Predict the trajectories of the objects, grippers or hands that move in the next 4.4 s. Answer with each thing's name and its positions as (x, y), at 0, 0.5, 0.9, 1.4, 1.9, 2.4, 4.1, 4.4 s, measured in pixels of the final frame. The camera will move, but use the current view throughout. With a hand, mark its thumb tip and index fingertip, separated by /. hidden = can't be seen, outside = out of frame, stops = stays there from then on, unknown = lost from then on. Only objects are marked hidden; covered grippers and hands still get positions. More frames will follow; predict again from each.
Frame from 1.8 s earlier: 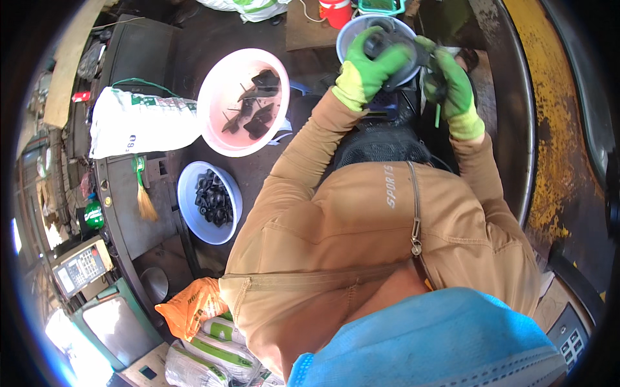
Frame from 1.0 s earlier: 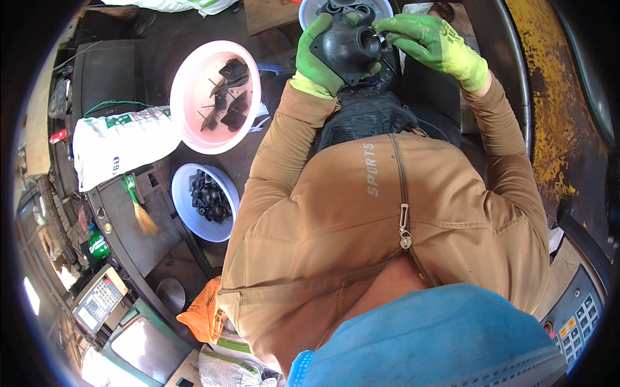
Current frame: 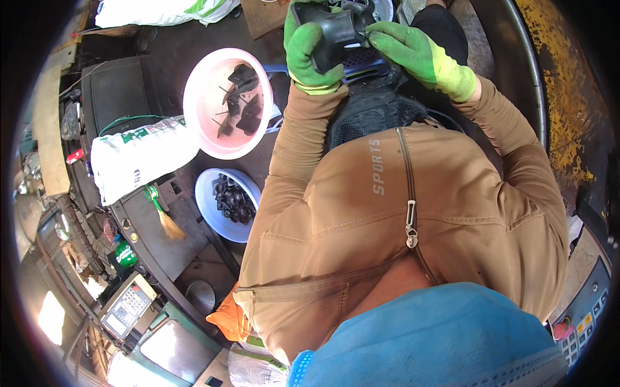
black flanged rubber boot: (331, 35) (342, 26) (348, 23) (341, 35) (333, 34) (340, 21) (262, 146) hidden
green-handled trimming knife: (368, 37) (425, 72) (388, 6) (375, 19) (371, 32) (397, 66) (402, 41) (402, 41)
left hand: (310, 29)/outside (353, 54)/(314, 2) (314, 23)/outside (298, 21)/(329, 4) (300, 28)/outside (346, 44)/outside (252, 155)/(253, 142) (321, 175)/(316, 175)
right hand: (374, 41)/(361, 33) (387, 25)/(371, 43) (368, 16)/(347, 2) (387, 28)/(374, 11) (381, 39)/(368, 24) (378, 41)/(361, 46) (386, 19)/(379, 25) (384, 21)/(378, 29)

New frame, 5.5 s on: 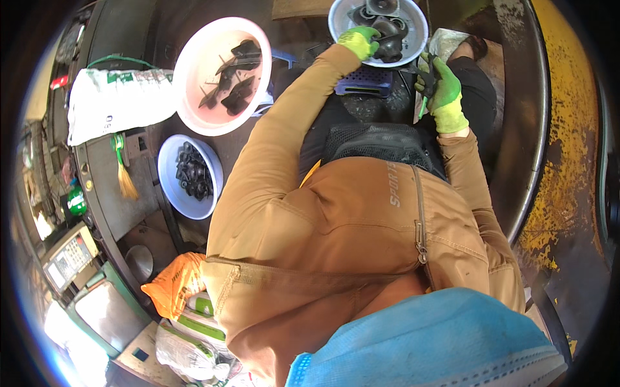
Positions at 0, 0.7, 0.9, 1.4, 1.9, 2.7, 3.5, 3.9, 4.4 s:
black flanged rubber boot: (386, 45) (402, 57) (396, 61) (409, 82) (410, 105) (427, 90) (408, 92) (430, 82) (423, 102)
green-handled trimming knife: (427, 87) (428, 102) (428, 106) hidden hidden hidden hidden hidden hidden
left hand: (380, 46)/(376, 35) (404, 70)/(399, 35) (421, 72)/(413, 34) (437, 101)/(422, 53) (416, 133)/(436, 102) (437, 115)/(442, 76) (400, 125)/(447, 103) (449, 105)/(443, 63) (433, 132)/(449, 98)
right hand: (437, 60)/(421, 55) (426, 62)/(416, 58) (431, 63)/(412, 58) (381, 83)/(385, 52) (401, 109)/(395, 81) (398, 97)/(402, 67) (399, 95)/(395, 70) (405, 78)/(419, 52) (396, 124)/(394, 95)

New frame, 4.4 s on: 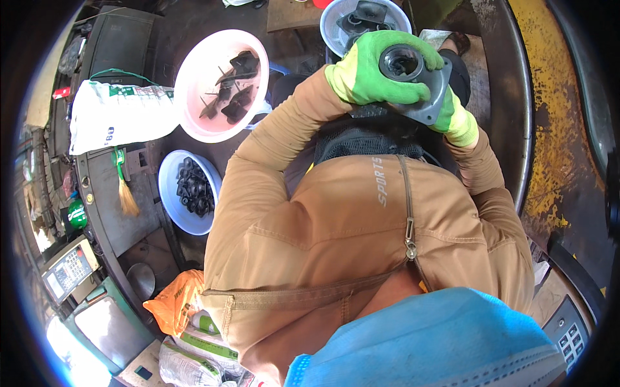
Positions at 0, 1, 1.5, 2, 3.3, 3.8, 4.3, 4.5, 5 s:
black flanged rubber boot: (409, 74) (366, 54) (357, 63) (352, 58) (359, 36) (354, 49) (352, 45) (352, 37) (358, 30)
green-handled trimming knife: hidden (407, 84) (389, 49) (386, 57) (419, 78) (413, 25) (383, 43) (383, 46) (399, 90)
left hand: (422, 98)/(431, 68) (333, 11)/(374, 21) (341, 26)/(371, 31) (341, 39)/(366, 23) (373, 60)/(339, 1) (330, 23)/(367, 23) (349, 40)/(357, 16) (348, 43)/(360, 13) (376, 48)/outside
right hand: (389, 107)/(384, 79) (390, 45)/(381, 33) (400, 59)/(384, 38) (393, 66)/(382, 46) (413, 32)/(388, 41) (403, 38)/(398, 21) (393, 54)/(386, 37) (385, 58)/(380, 38) (390, 55)/(377, 63)

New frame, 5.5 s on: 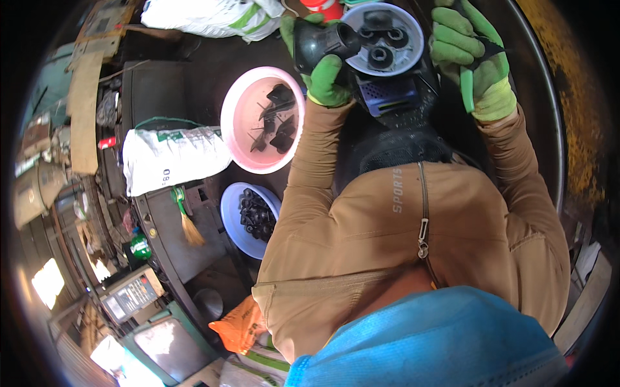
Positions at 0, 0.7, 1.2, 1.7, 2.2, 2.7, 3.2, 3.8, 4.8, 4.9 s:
black flanged rubber boot: (323, 45) (272, 139) hidden hidden hidden hidden hidden hidden hidden hidden
black flanged rubber boot: (380, 57) (380, 57) (380, 57) (380, 57) (383, 58) (391, 57) (395, 60) (411, 83) (402, 62) (406, 66)
green-handled trimming knife: (469, 68) (415, 61) (427, 61) (441, 67) (437, 70) (428, 85) hidden hidden hidden hidden
left hand: (334, 60)/(296, 15) (252, 145)/(258, 132) (286, 207)/(284, 210) (256, 148)/(252, 143) (392, 62)/(381, 51) (410, 65)/(392, 33) (419, 65)/(389, 29) (423, 105)/(426, 71) (425, 73)/(407, 40) (426, 77)/(413, 45)
right hand: outside/(447, 1) (401, 37)/(394, 47) (409, 42)/(405, 49) (429, 44)/(420, 49) (434, 41)/(422, 45) (410, 48)/(397, 50) (382, 63)/(382, 39) (408, 116)/(390, 83) (397, 81)/(388, 54) (404, 71)/(395, 48)

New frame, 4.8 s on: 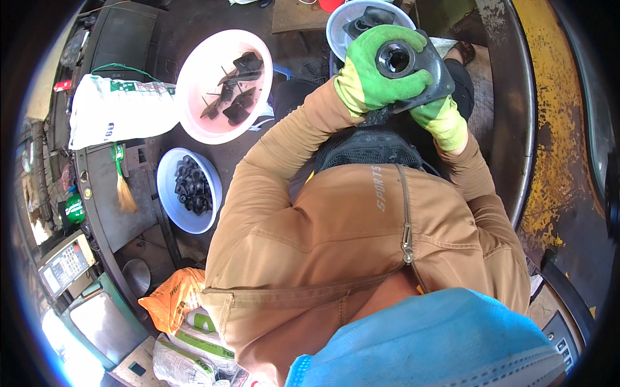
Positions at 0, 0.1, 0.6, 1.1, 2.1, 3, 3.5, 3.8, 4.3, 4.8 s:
black flanged rubber boot: (406, 69) (408, 74) (418, 68) (407, 88) (418, 80) (389, 51) (357, 61) (359, 66) (356, 62) (360, 45)
green-handled trimming knife: hidden hidden hidden hidden hidden (424, 83) (402, 55) (396, 59) (389, 63) (402, 97)
left hand: (427, 87)/(422, 50) (427, 92)/(425, 57) (437, 83)/(423, 45) (423, 108)/(432, 77) (430, 100)/(435, 60) (401, 70)/(397, 7) (328, 30)/(371, 34) (341, 40)/(372, 36) (341, 45)/(363, 25) (361, 67)/(341, 9)
right hand: (389, 83)/(390, 55) (401, 77)/(400, 52) (395, 75)/(402, 51) (393, 111)/(384, 78) (390, 99)/(392, 66) (419, 56)/(408, 48) (415, 61)/(403, 42) (404, 69)/(392, 50) (394, 73)/(387, 56) (390, 73)/(376, 67)

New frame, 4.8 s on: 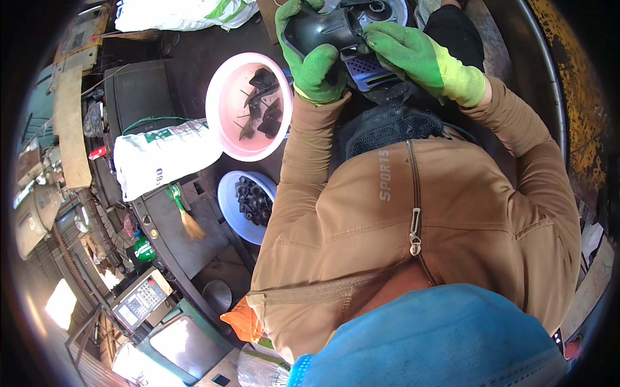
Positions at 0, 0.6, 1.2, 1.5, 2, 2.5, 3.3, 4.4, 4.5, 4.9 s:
black flanged rubber boot: (323, 33) (324, 42) (363, 54) (342, 49) (333, 40) (327, 33) (287, 28) hidden hidden hidden
green-handled trimming knife: (392, 63) (420, 74) (374, 17) (374, 23) (369, 34) (392, 69) (386, 34) (418, 28) (419, 29) (418, 11)
left hand: (331, 52)/(294, 9) (352, 62)/(303, 26) (319, 30)/(346, 10) (310, 31)/(339, 6) (321, 39)/outside (338, 48)/outside (239, 35)/outside (269, 190)/(267, 188) (269, 172)/(270, 166) (303, 68)/(311, 60)
right hand: (367, 45)/(356, 44) (377, 28)/(363, 54) (374, 25)/(358, 14) (386, 31)/(368, 16) (381, 45)/(364, 26) (372, 45)/(361, 48) (379, 43)/(375, 26) (388, 21)/(389, 21) (390, 18)/(389, 18) outside

